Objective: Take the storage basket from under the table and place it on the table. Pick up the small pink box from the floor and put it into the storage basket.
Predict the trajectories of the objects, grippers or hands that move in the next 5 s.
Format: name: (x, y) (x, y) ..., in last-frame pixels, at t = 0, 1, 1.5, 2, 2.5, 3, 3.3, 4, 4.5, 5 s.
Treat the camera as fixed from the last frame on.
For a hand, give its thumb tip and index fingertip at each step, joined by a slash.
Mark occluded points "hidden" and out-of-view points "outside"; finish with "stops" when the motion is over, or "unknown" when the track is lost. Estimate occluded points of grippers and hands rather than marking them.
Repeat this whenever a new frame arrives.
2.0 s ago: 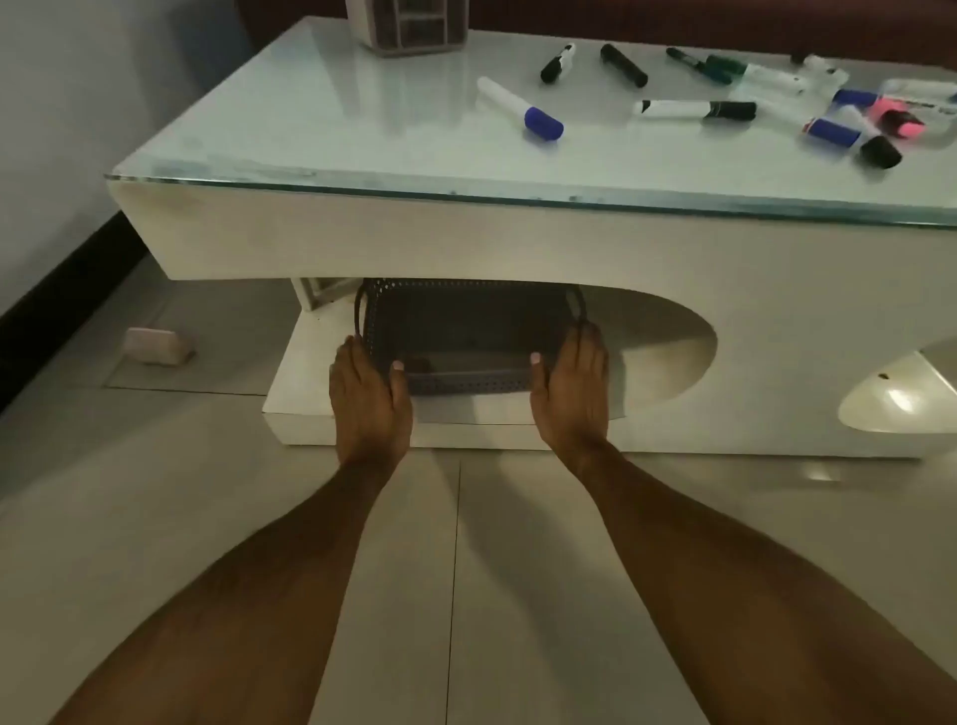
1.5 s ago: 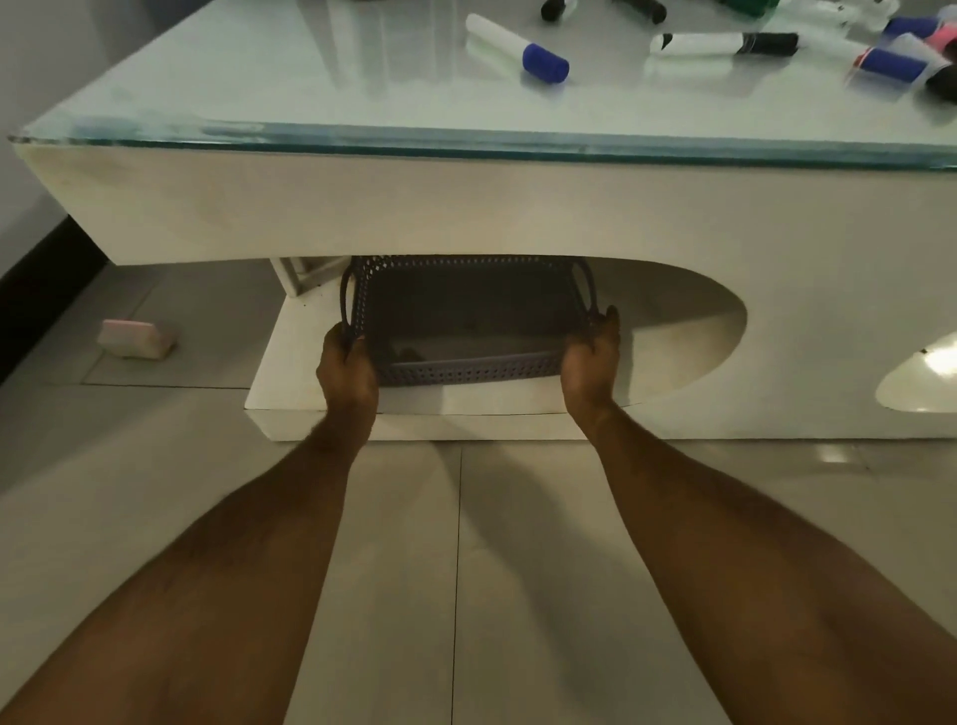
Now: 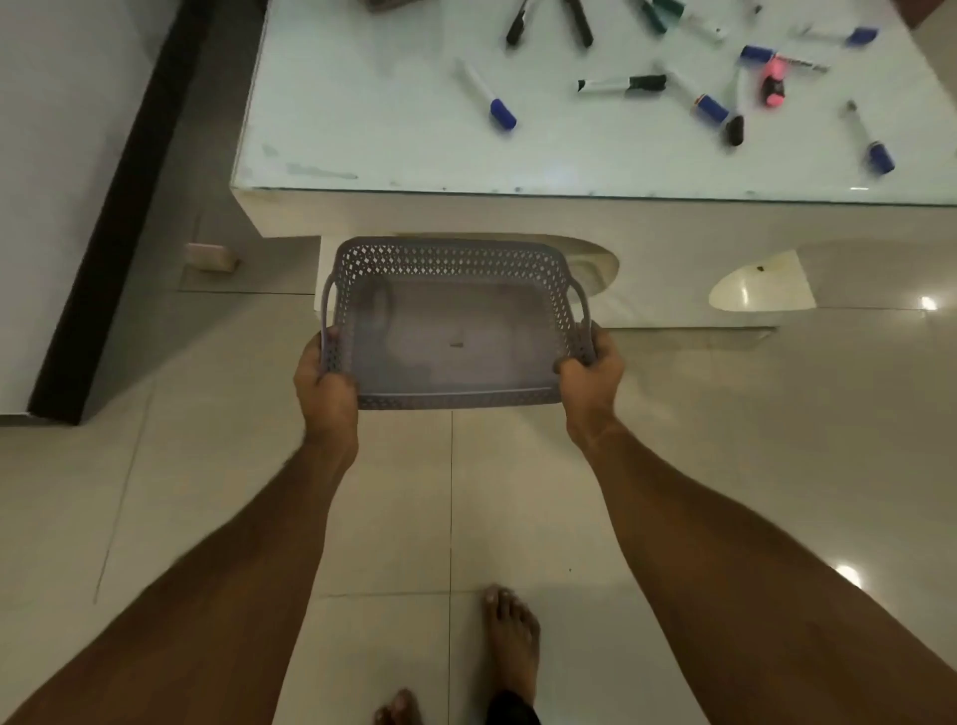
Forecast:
gray plastic storage basket: (456, 324) (468, 137) (447, 79) (442, 67) (449, 62) stops
small pink box: (211, 257) (211, 257) (211, 257) (211, 257) (211, 257) (211, 257) (211, 257) (209, 248) (173, 186) outside
left hand: (348, 363)/(352, 333) (346, 194)/(345, 126) (337, 134)/(328, 97) (323, 81)/(316, 75) outside (106, 15)/outside (83, 113)/(31, 81) (192, 244)/(201, 260) (156, 192)/(169, 190) outside
right hand: (557, 367)/(561, 336) (591, 195)/(605, 143) (560, 128)/(564, 93) (547, 106)/(580, 74) (378, 5)/outside (100, 2)/outside (119, 107)/(127, 58) (215, 236)/(230, 247) (182, 187)/(197, 185) outside

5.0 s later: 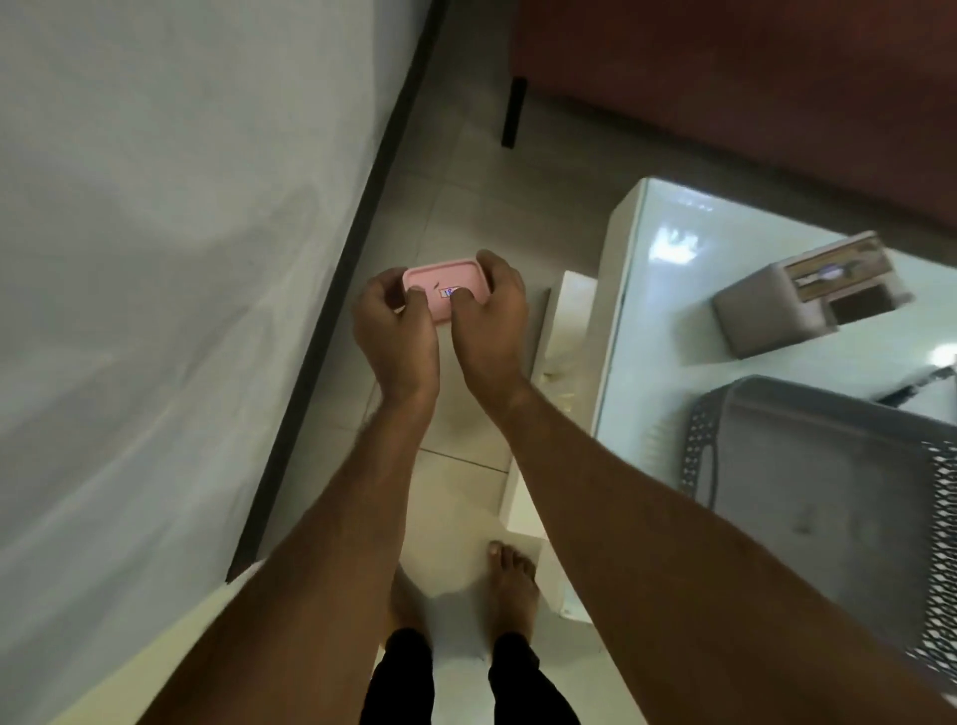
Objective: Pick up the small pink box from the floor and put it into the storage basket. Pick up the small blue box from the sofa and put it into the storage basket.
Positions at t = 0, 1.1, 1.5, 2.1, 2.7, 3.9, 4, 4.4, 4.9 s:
small pink box: (446, 288) (781, 426) (744, 428) (737, 425) (715, 457) stops
left hand: (410, 285)/(403, 265) (822, 457)/(791, 414) (789, 460)/(749, 419) (771, 475)/(744, 417) (749, 323)/(729, 248) outside outside outside outside
right hand: (465, 290)/(486, 254) (804, 425)/(814, 397) (764, 424)/(779, 403) (769, 428)/(779, 410) (838, 310)/(854, 301) outside outside outside outside

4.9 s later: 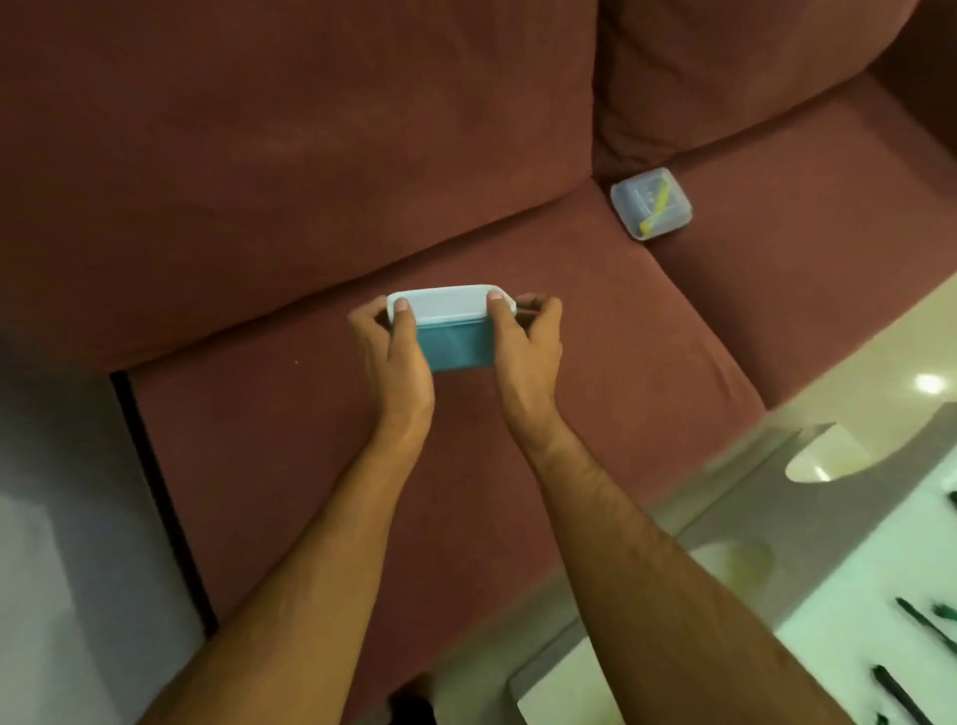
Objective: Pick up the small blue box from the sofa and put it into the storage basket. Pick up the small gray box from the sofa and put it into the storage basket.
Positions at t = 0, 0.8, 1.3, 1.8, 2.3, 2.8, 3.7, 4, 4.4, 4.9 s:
small blue box with pale lid: (453, 324) outside outside outside outside outside stops
left hand: (399, 311)/(395, 308) outside outside outside outside outside (664, 398)/(646, 345) (656, 310)/(637, 265) (646, 199)/(623, 178) (645, 171)/(635, 186)
right hand: (497, 295)/(512, 305) outside outside outside outside outside (736, 430)/(756, 388) (710, 335)/(729, 297) (674, 231)/(691, 214) (706, 189)/(715, 188)

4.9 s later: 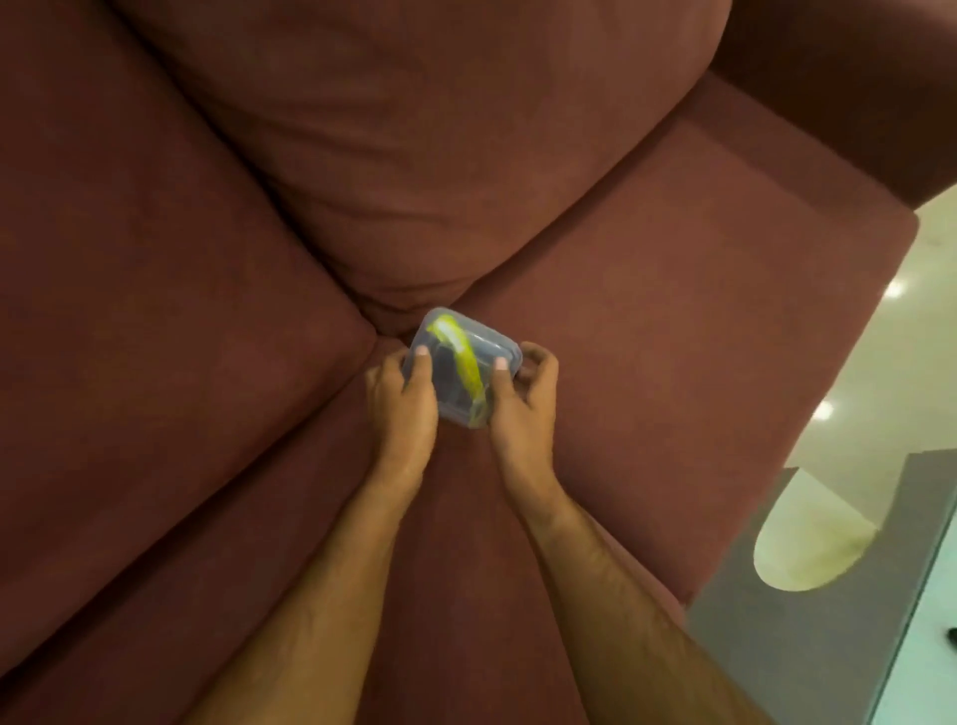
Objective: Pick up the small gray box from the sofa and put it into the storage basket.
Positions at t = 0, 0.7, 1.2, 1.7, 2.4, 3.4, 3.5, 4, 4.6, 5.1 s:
small square gray box: (462, 365) hidden hidden hidden hidden hidden hidden outside outside outside

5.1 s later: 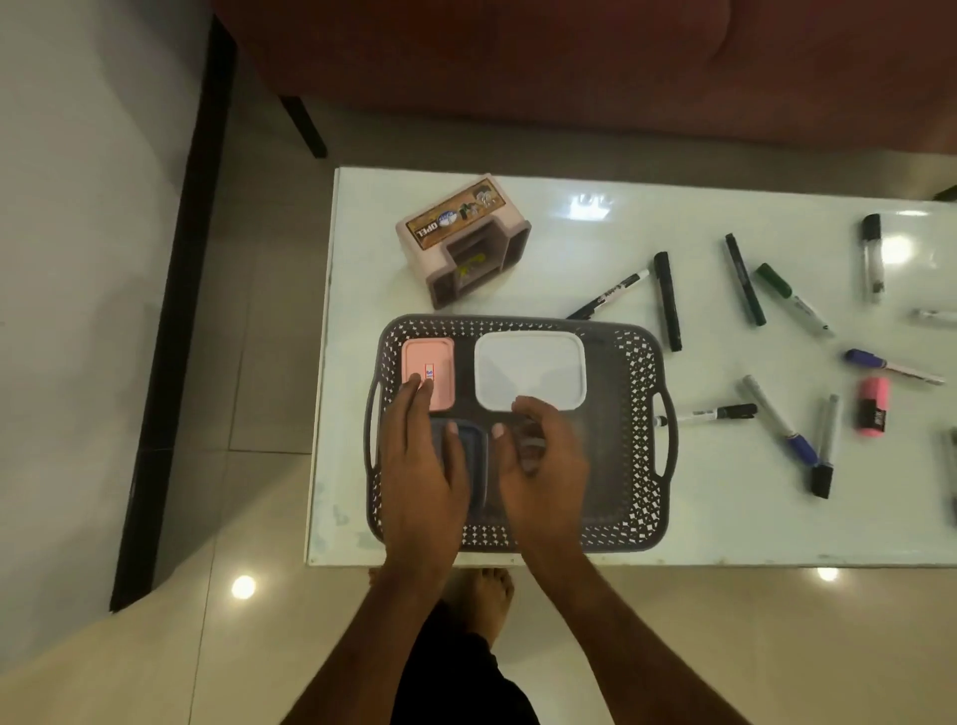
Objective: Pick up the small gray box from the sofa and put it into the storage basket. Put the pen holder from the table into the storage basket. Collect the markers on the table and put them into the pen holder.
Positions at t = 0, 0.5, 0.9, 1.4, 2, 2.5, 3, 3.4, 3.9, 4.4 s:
dusty pink pen holder: (464, 241) (464, 241) (464, 213) (533, 205) (614, 440) (577, 481) (569, 466) (571, 465) (586, 468) (585, 459)
left hand: (452, 423)/(421, 384) (467, 282)/(415, 238) (443, 244)/(417, 206) (460, 179)/(465, 174) (542, 413)/(543, 402) (532, 464)/(523, 453) (521, 473)/(498, 438) (522, 472)/(505, 447) (544, 439)/(508, 415) (630, 293)/(631, 266)
right hand: (501, 425)/(520, 398) (519, 253)/(545, 194) (504, 223)/(514, 190) (573, 169)/(600, 159) (674, 406)/(668, 381) (615, 442)/(615, 435) (604, 439)/(611, 431) (603, 441)/(611, 427) (618, 433)/(621, 431) (735, 353)/(729, 353)

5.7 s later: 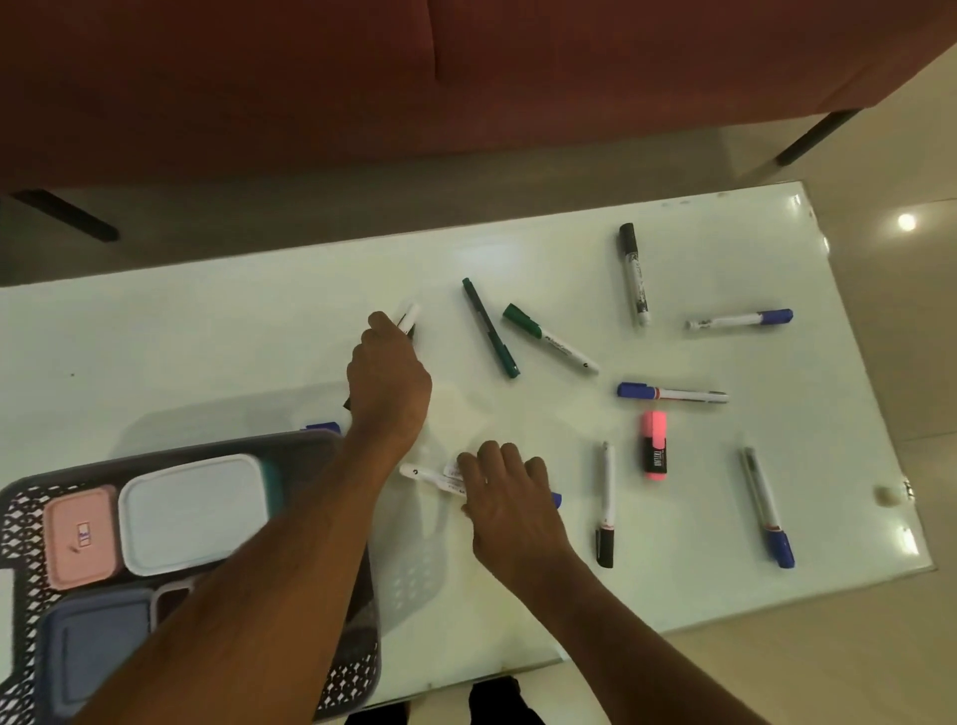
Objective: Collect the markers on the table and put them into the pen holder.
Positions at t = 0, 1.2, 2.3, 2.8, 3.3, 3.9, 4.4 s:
slim black and white marker: (401, 329) (187, 481) (150, 609) (172, 594) (156, 608) (163, 618) (163, 618)
all-black marker: (381, 363) (164, 515) (106, 660) (121, 628) (122, 632) (145, 665) hidden
white marker with black cap: (441, 481) (392, 455) (280, 592) (292, 566) (280, 573) stops
white marker with blue cap: (501, 486) (396, 492) (295, 606) (305, 577) (301, 595) stops
left hand: (400, 354)/(389, 337) (219, 505)/(138, 450) (179, 626)/(105, 614) (172, 606)/(134, 571) (167, 598)/(100, 575) (468, 453)/(434, 410) (590, 379)/(598, 353)
right hand: (473, 513)/(468, 474) (382, 469)/(434, 376) (282, 599)/(264, 567) (285, 587)/(286, 539) (260, 603)/(285, 537) (575, 503)/(589, 471) (589, 487)/(608, 474)

